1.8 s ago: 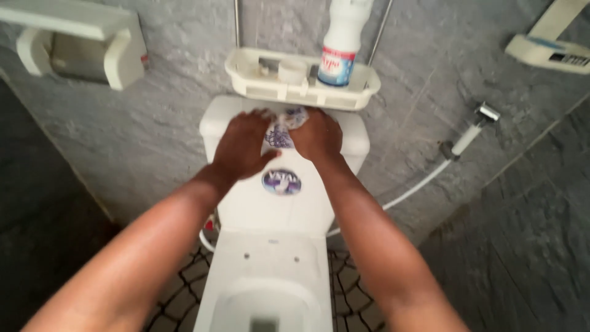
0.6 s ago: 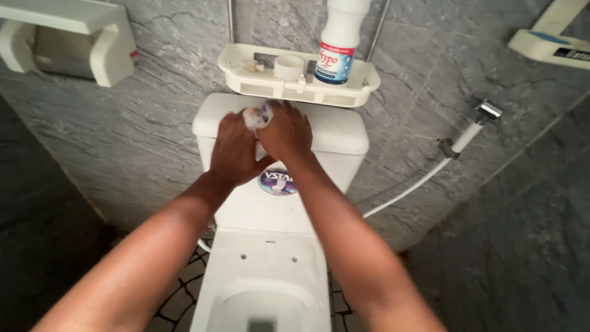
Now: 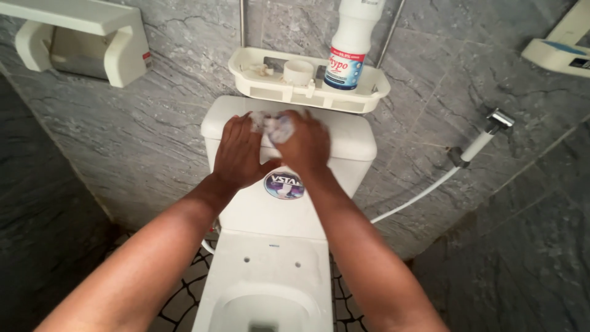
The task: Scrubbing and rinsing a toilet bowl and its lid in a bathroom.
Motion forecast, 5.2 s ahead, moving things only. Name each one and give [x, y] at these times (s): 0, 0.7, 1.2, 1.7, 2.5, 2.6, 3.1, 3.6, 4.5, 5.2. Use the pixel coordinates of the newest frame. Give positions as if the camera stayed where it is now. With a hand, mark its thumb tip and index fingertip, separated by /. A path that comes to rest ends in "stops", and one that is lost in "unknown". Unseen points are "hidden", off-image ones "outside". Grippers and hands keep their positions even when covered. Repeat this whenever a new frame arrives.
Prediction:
soapy purple mesh sponge: [280, 127] [290, 132] [298, 131] [290, 123] [323, 124] [293, 128] [308, 130] [307, 141] [293, 130] [329, 130]
left hand: [284, 162]/[263, 117] [292, 163]/[273, 124] [294, 171]/[275, 124] [296, 170]/[274, 130] [298, 164]/[276, 118] [296, 163]/[277, 123] [299, 166]/[286, 124] [301, 171]/[286, 133] [297, 165]/[281, 124] [296, 160]/[284, 117]
right hand: [271, 133]/[280, 113] [288, 137]/[300, 122] [297, 138]/[310, 126] [291, 132]/[299, 126] [315, 131]/[326, 125] [296, 132]/[309, 124] [327, 134]/[338, 131] [306, 148]/[317, 135] [293, 140]/[300, 128] [304, 137]/[314, 124]

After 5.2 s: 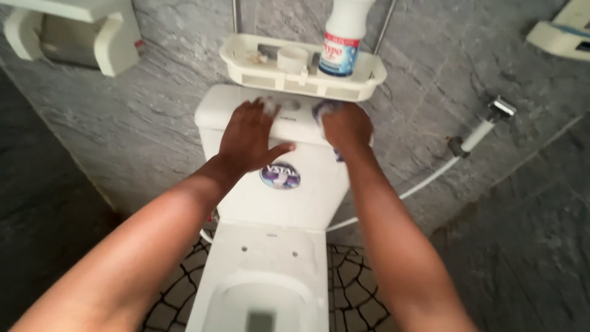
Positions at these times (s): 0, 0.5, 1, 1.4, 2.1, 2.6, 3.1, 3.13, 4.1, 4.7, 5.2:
soapy purple mesh sponge: [324, 113] [325, 105] [315, 109] [323, 110] [320, 126] [335, 126] [347, 115] [343, 115] [303, 115] [305, 118] [312, 122]
left hand: [292, 148]/[276, 104] [315, 149]/[297, 102] [315, 154]/[290, 116] [308, 148]/[288, 105] [309, 156]/[294, 111] [307, 156]/[293, 116] [309, 149]/[289, 109] [309, 149]/[290, 109] [309, 150]/[289, 121] [313, 149]/[287, 124] [322, 152]/[300, 120]
right hand: [299, 123]/[308, 109] [327, 111]/[336, 107] [315, 110]/[326, 105] [326, 115]/[333, 107] [314, 127]/[326, 114] [323, 118]/[338, 123] [346, 113]/[358, 113] [339, 117]/[351, 114] [306, 123]/[308, 118] [311, 119]/[315, 111] [312, 126]/[312, 108]

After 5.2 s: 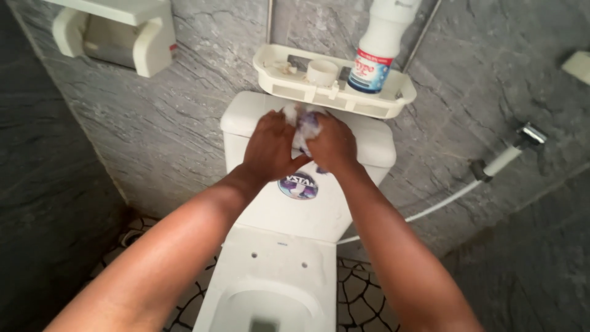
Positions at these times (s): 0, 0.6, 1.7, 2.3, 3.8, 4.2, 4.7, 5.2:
soapy purple mesh sponge: [308, 126] [302, 126] [311, 126] [303, 128] [273, 149] [280, 152] [329, 163] [382, 176]
left hand: [314, 158]/[296, 123] [310, 156]/[291, 126] [317, 157]/[294, 119] [306, 166]/[286, 113] [278, 233]/[272, 190] [274, 232]/[268, 194] [287, 215]/[280, 165] [341, 192]/[324, 147]
right hand: [307, 131]/[309, 113] [311, 122]/[317, 118] [321, 121]/[327, 120] [293, 129]/[300, 118] [272, 144]/[284, 135] [272, 154]/[286, 141] [324, 163]/[341, 154] [384, 175]/[398, 168]

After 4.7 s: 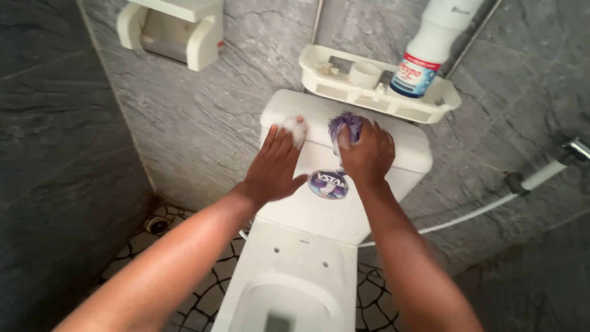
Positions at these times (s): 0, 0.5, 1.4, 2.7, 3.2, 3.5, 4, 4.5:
soapy purple mesh sponge: [345, 129] [393, 140] [371, 140] [364, 128] [362, 161] [369, 159] [368, 172] [367, 171]
left hand: [306, 179]/[300, 131] [359, 152]/[344, 111] [360, 157]/[352, 114] [355, 139]/[348, 110] [381, 152]/[359, 113] [383, 166]/[365, 128] [378, 173]/[368, 142] [377, 182]/[368, 148]
right hand: [340, 128]/[356, 121] [395, 139]/[408, 132] [379, 135]/[373, 135] [375, 116]/[372, 118] [369, 141]/[367, 133] [387, 148]/[378, 137] [376, 155]/[379, 140] [383, 164]/[379, 144]

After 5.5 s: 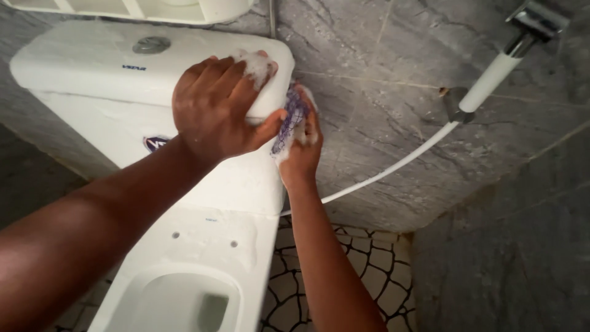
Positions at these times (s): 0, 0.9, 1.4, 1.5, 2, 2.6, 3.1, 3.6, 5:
soapy purple mesh sponge: [292, 120] [291, 127] [289, 140] [289, 158] [288, 157] [302, 138] [314, 141] [314, 154] [302, 174]
left hand: [283, 109]/[266, 66] [284, 114]/[269, 71] [282, 118]/[273, 76] [280, 119]/[273, 82] [276, 117]/[269, 73] [281, 137]/[285, 78] [275, 184]/[265, 168] [278, 260]/[283, 233] [261, 257]/[269, 231]
right hand: [294, 117]/[296, 94] [293, 121]/[294, 97] [290, 130]/[303, 108] [290, 150]/[293, 134] [285, 141]/[289, 124] [306, 127]/[308, 106] [319, 139]/[333, 114] [316, 159]/[324, 142] [298, 185]/[311, 164]

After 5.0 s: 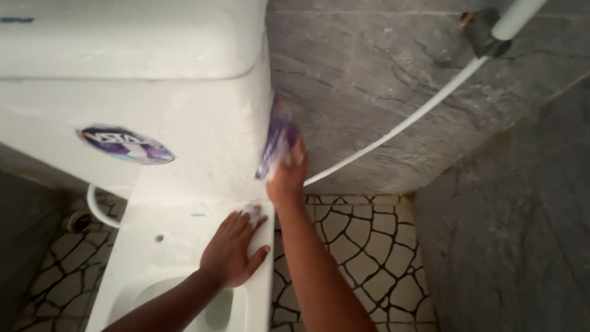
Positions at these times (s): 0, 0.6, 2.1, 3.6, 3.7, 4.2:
soapy purple mesh sponge: [277, 140] [298, 156] [319, 174] [309, 116] [310, 126] [299, 128]
left hand: [265, 247]/[264, 216] [275, 253]/[273, 222] [300, 258]/[301, 225] [295, 274]/[285, 245] [294, 263]/[282, 236] [280, 239]/[262, 218]
right hand: [278, 155]/[284, 125] [291, 150]/[294, 128] [322, 170]/[323, 158] [297, 122]/[305, 88] [294, 135]/[302, 101] [298, 132]/[296, 110]

